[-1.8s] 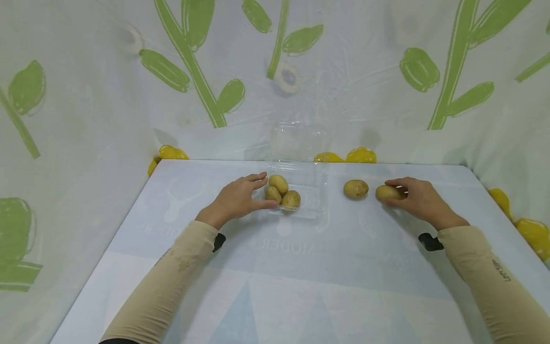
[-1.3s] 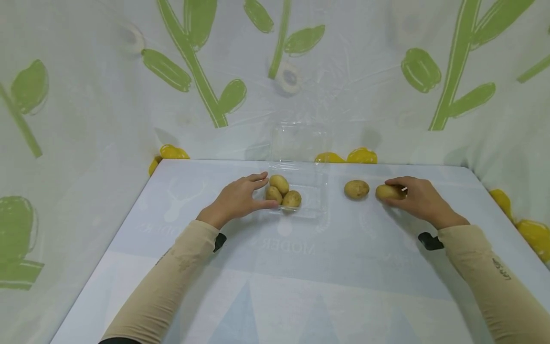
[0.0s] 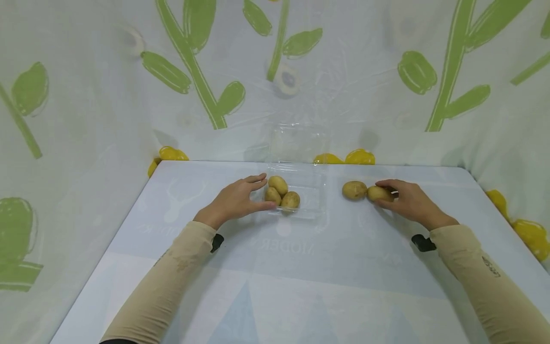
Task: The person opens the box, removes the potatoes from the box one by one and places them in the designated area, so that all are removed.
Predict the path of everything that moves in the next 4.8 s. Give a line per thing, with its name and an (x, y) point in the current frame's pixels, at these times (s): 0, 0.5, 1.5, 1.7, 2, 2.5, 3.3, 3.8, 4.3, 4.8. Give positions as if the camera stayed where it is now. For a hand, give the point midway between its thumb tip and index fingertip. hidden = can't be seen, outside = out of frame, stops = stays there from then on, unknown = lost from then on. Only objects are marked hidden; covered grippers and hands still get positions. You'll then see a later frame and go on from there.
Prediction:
right hand: (377, 195) (377, 193) (347, 185) (335, 186) (320, 188) (298, 194) (287, 202) stops

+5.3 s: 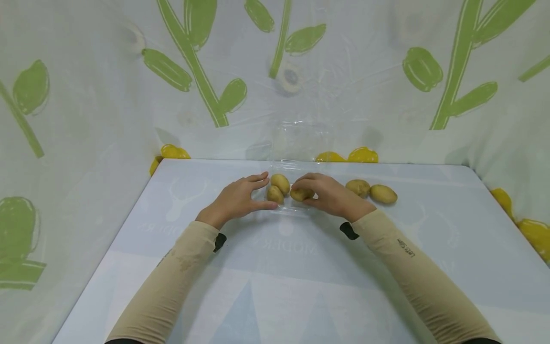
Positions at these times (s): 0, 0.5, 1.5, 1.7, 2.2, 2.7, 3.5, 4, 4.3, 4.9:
brownish yellow potato: (302, 193) (304, 188) (346, 187) (352, 190) (358, 192) (358, 197) (356, 201) stops
right hand: (297, 198) (300, 192) (345, 193) (349, 195) (356, 199) (356, 203) (354, 205) (353, 200) (349, 189) (323, 175)

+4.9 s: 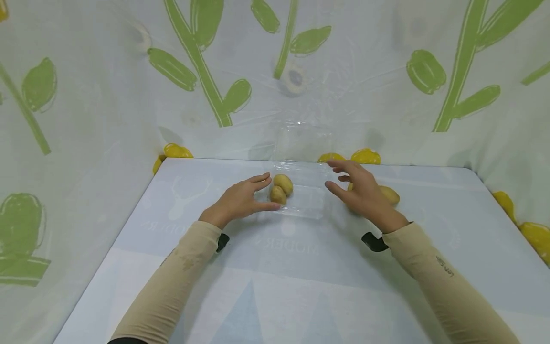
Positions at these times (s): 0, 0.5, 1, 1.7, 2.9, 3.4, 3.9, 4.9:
pale yellow potato: (284, 183) (284, 183) (284, 183) (283, 183) (294, 189) (299, 191) (300, 191) (301, 186)
right hand: (327, 175) (304, 168) (290, 169) (279, 181) (287, 189) (292, 194) (292, 194) (291, 187)

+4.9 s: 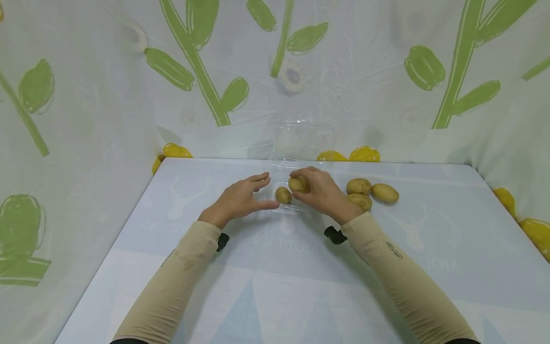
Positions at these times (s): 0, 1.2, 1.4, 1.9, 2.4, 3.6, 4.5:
pale yellow potato: (299, 184) (334, 186) (344, 187) (368, 190) (385, 195) (385, 202) (384, 206)
right hand: (289, 186) (324, 188) (336, 189) (358, 192) (377, 195) (378, 204) (377, 208)

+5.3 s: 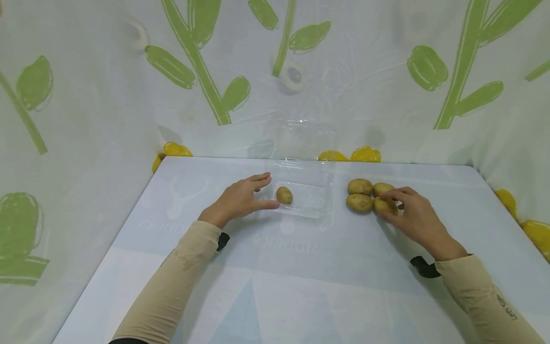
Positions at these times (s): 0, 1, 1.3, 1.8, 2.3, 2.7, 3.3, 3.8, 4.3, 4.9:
right hand: (379, 207) (366, 194) (352, 191) (321, 183) (292, 184) (286, 184) (278, 191) (283, 194) (288, 193) (289, 192)

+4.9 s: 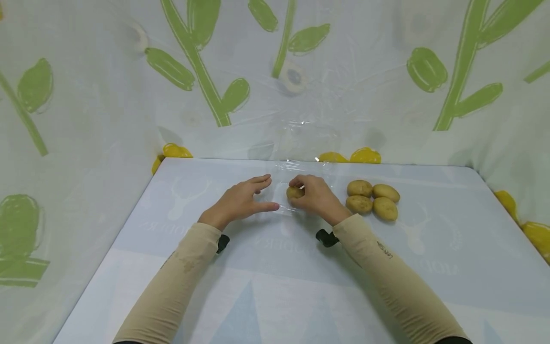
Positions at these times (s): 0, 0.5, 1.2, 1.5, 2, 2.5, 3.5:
small yellow potato: (295, 194) (298, 192) (322, 187) (342, 184) (366, 186) (376, 200) (372, 219)
right hand: (289, 194) (291, 194) (316, 189) (338, 185) (361, 189) (371, 202) (369, 221)

